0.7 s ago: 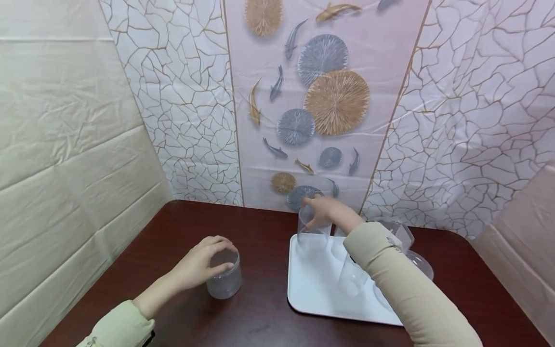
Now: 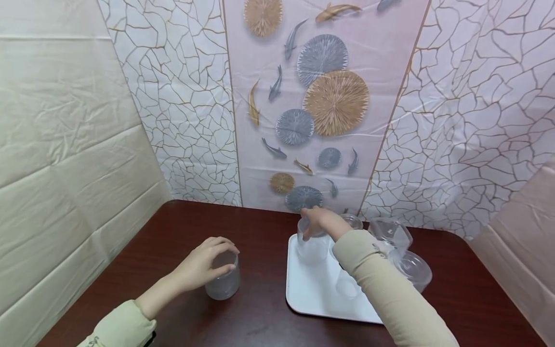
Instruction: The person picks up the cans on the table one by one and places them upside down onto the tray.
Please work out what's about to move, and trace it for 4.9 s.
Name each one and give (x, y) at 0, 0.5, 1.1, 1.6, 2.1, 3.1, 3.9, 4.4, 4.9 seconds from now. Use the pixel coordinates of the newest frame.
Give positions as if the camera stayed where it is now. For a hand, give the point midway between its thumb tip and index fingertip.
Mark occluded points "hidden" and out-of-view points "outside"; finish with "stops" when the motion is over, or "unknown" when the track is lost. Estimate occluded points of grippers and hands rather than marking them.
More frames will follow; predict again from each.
right hand: (308, 227) (308, 228) (307, 226) (307, 229) (307, 234) (304, 247) (306, 247) (312, 252) (312, 254)

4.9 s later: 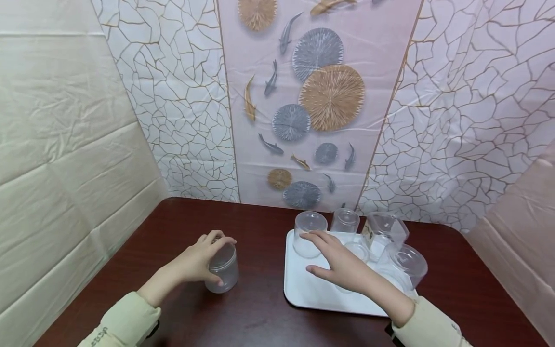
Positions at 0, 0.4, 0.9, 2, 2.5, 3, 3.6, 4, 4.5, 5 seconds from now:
clear plastic can: (220, 268) (220, 268) (220, 269) (230, 256) (239, 241) (253, 225) (268, 214) (282, 215) (294, 214) (296, 215)
left hand: (236, 262) (236, 261) (238, 260) (234, 251) (242, 237) (248, 219) (258, 208) (272, 207) (284, 206) (286, 208)
right hand: (309, 249) (308, 249) (308, 250) (311, 241) (314, 231) (312, 220) (319, 208) (318, 205) (320, 202) (322, 203)

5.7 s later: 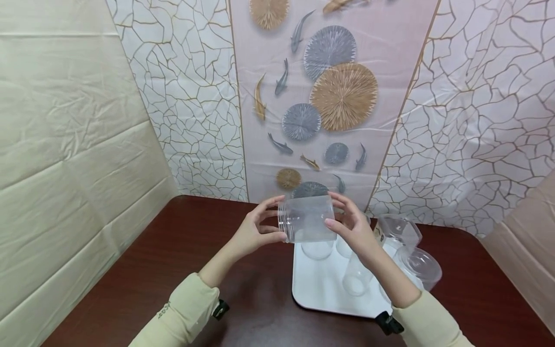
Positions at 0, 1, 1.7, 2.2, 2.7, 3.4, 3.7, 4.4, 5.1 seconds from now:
clear plastic can: (306, 219) (310, 227) (313, 235) (316, 241) (316, 249) (318, 256) (317, 260) (316, 266) (318, 269)
left hand: (291, 215) (282, 224) (278, 233) (276, 239) (273, 241) stops
right hand: (332, 205) (330, 210) (326, 218) (321, 226) (317, 234) (315, 243) (314, 246) (313, 251) (314, 255)

